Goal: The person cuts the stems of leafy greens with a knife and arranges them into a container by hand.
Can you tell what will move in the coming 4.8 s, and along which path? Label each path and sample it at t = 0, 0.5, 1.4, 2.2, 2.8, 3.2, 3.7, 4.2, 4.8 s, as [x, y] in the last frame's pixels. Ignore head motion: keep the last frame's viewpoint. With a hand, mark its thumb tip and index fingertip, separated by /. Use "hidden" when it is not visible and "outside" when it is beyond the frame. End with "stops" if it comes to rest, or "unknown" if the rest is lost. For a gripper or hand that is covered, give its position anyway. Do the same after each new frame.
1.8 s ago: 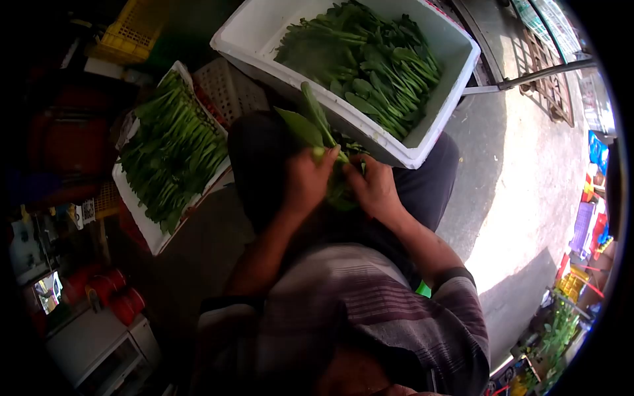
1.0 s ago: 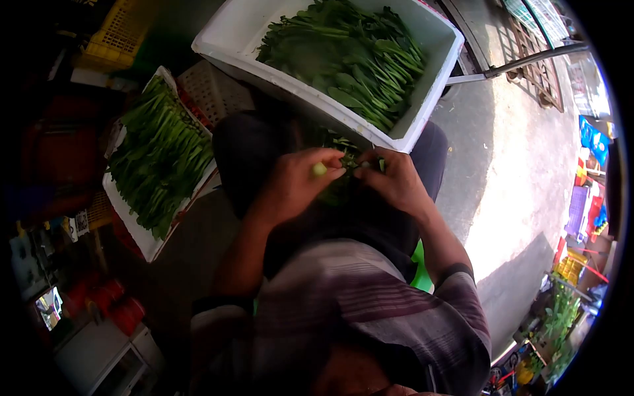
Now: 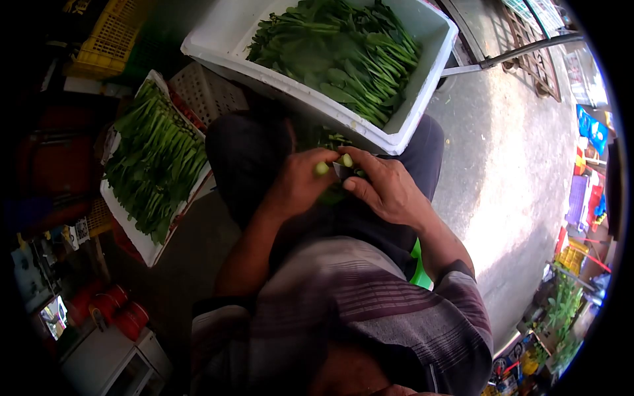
small knife with red and black handle: [343, 171] [342, 174] [352, 180] [375, 114] [389, 69] [385, 103] [335, 117] [369, 71] [369, 71]
bunch of leafy green stalks: [333, 170] [329, 172] [314, 164] [278, 120] [266, 122] [205, 111] [266, 84] [209, 85] [216, 95]
left hand: [334, 170]/[339, 156] [333, 174]/[334, 160] [325, 163]/[324, 160] [289, 109]/[290, 114] [276, 109]/[279, 110] [230, 101]/[229, 93] [282, 89]/[279, 67] [158, 80]/[173, 68] [180, 90]/[191, 77]
right hand: [349, 184]/[347, 150] [348, 182]/[342, 153] [352, 184]/[359, 187] [330, 27]/[330, 23] [332, 26]/[333, 20] [351, 77]/[340, 61] [288, 62]/[288, 69] [319, 98]/[311, 88] [300, 147]/[303, 143]

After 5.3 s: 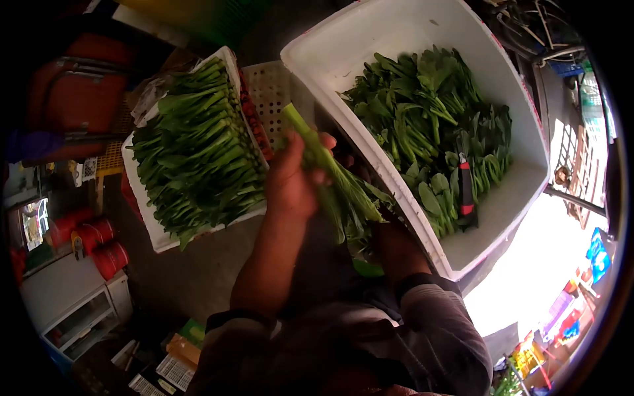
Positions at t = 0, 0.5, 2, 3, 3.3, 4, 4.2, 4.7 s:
small knife with red and black handle: [465, 185] [465, 185] [464, 174] [476, 272] [417, 282] [394, 295] stops
bunch of leafy green stalks: [329, 168] [351, 211] [388, 292] [375, 286] [375, 291] [381, 293] stops
left hand: [287, 134]/[309, 127] [328, 162]/[344, 164] [400, 292]/[400, 286] [383, 290]/[391, 281] [385, 298]/[390, 289] [382, 300]/[391, 292] stops
right hand: [354, 199]/[357, 194] [374, 303]/[365, 292] [463, 200]/[474, 190] [459, 318]/[455, 285] [415, 313]/[413, 291] [394, 324]/[406, 297] stops

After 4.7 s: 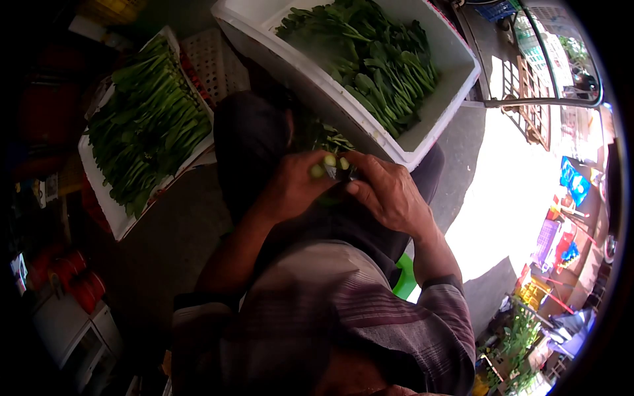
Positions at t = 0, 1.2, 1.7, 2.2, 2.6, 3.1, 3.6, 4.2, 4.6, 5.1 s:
small knife with red and black handle: [344, 174] [357, 180] [367, 183] [362, 182] [391, 42] [400, 67] [408, 95] [406, 180] [407, 172] [421, 148]
bunch of leafy green stalks: [329, 168] [333, 176] [327, 170] [306, 160] [283, 148] [271, 143] [283, 151] [318, 158] [350, 159] [357, 195]
left hand: [331, 180]/[338, 166] [343, 182]/[342, 172] [340, 176]/[340, 171] [320, 162]/[324, 156] [292, 141]/[298, 143] [278, 135]/[285, 141] [302, 147]/[301, 143] [326, 152]/[330, 136] [352, 159]/[354, 145] [360, 198]/[367, 182]
right hand: [350, 188]/[350, 155] [364, 187]/[353, 161] [375, 198]/[366, 174] [356, 199]/[367, 197] [386, 54]/[391, 57] [355, 36]/[359, 34] [375, 52]/[368, 52] [378, 151]/[371, 137] [393, 143]/[390, 125] [407, 129]/[404, 113]

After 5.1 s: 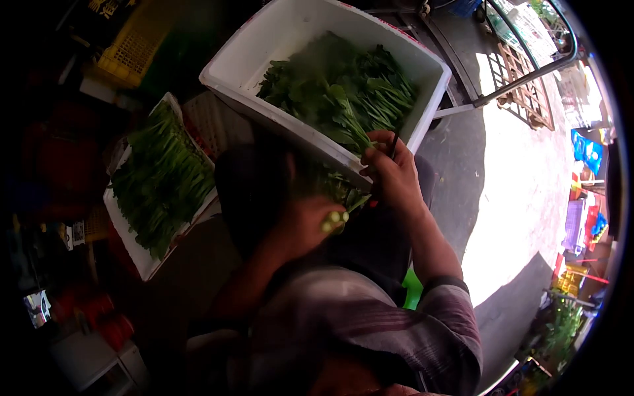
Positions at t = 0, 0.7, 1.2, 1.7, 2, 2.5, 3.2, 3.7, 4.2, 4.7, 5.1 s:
small knife with red and black handle: [386, 166] [370, 187] [351, 180] [346, 185] [337, 193] [333, 199] [338, 204] [338, 207] [336, 212] stops
bunch of leafy green stalks: [334, 221] [326, 190] [319, 185] [318, 189] [316, 190] [317, 193] [313, 195] [312, 196] [312, 197] [311, 199] [309, 202]
left hand: [337, 223]/[341, 208] [334, 190]/[337, 163] [321, 182]/[322, 169] [326, 191]/[322, 180] [325, 194]/[319, 181] [324, 202]/[321, 187] [326, 208]/[323, 192] [325, 209]/[322, 193] [322, 212]/[319, 195] [324, 215]/[321, 198] [323, 218]/[322, 201]
right hand: [368, 153]/[366, 139] [356, 168]/[340, 172] [335, 180]/[337, 171] [334, 186]/[334, 174] [339, 199]/[341, 173] [339, 209]/[345, 184] [344, 216]/[341, 190] [342, 216]/[338, 191] [343, 221]/[338, 195] [345, 222]/[339, 199] [351, 221]/[335, 198]

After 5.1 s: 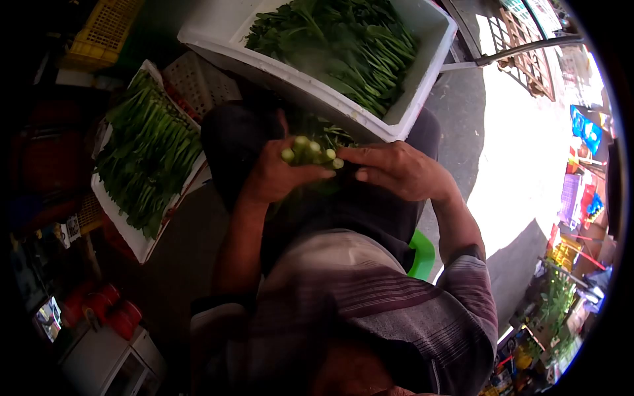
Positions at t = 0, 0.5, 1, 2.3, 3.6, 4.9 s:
small knife with red and black handle: [349, 168] [359, 151] [355, 150] [327, 141] [273, 128] [282, 140]
bunch of leafy green stalks: [310, 158] [317, 157] [325, 160] [325, 145] [104, 139] [117, 145]
left hand: [327, 176]/[325, 156] [332, 172]/[329, 154] [341, 175]/[343, 153] [344, 168]/[323, 111] [102, 143]/[94, 134] [115, 135]/[111, 130]
right hand: [361, 178]/[340, 152] [348, 170]/[348, 141] [345, 158]/[343, 140] [323, 157]/[322, 138] [250, 117]/[263, 108] [257, 124]/[273, 115]

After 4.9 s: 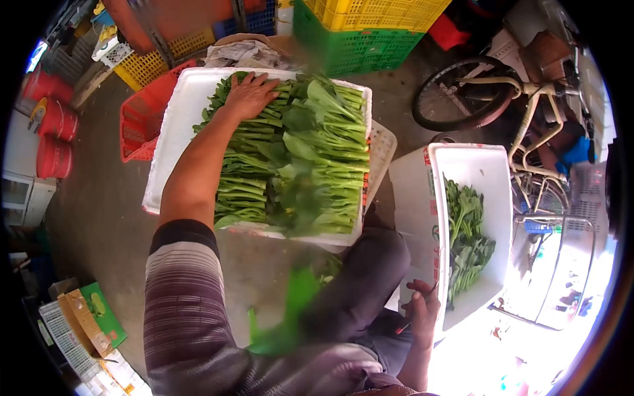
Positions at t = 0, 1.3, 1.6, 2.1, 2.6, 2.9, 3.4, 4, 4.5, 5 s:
small knife with red and black handle: [416, 312] [412, 319] [411, 314] [415, 312] [422, 315] [426, 328] [427, 326] [425, 313] stops
bunch of leafy green stalks: [256, 91] [247, 90] [247, 90] [247, 90] [247, 90] [256, 94] [264, 113] [257, 106] [254, 103] [248, 108]
shallow white foam tray of stacked greens: [266, 153] [266, 153] [266, 153] [264, 155] [274, 160] [280, 164] [288, 175] [280, 164] stops
left hand: [278, 93]/[276, 79] [233, 220]/[226, 180] [237, 203]/[233, 167] [196, 200]/[180, 172] [275, 247]/[271, 246] [276, 228]/[282, 230] [328, 254]/[331, 256] [284, 78]/[278, 65] [279, 99]/[266, 85] [277, 105]/[265, 87]
right hand: [419, 293]/[417, 286] [418, 301]/[416, 291] [415, 296]/[412, 286] [417, 295]/[417, 284] [426, 298]/[425, 288] [433, 312]/[433, 301] [438, 307]/[436, 297] [433, 291]/[432, 282] stops

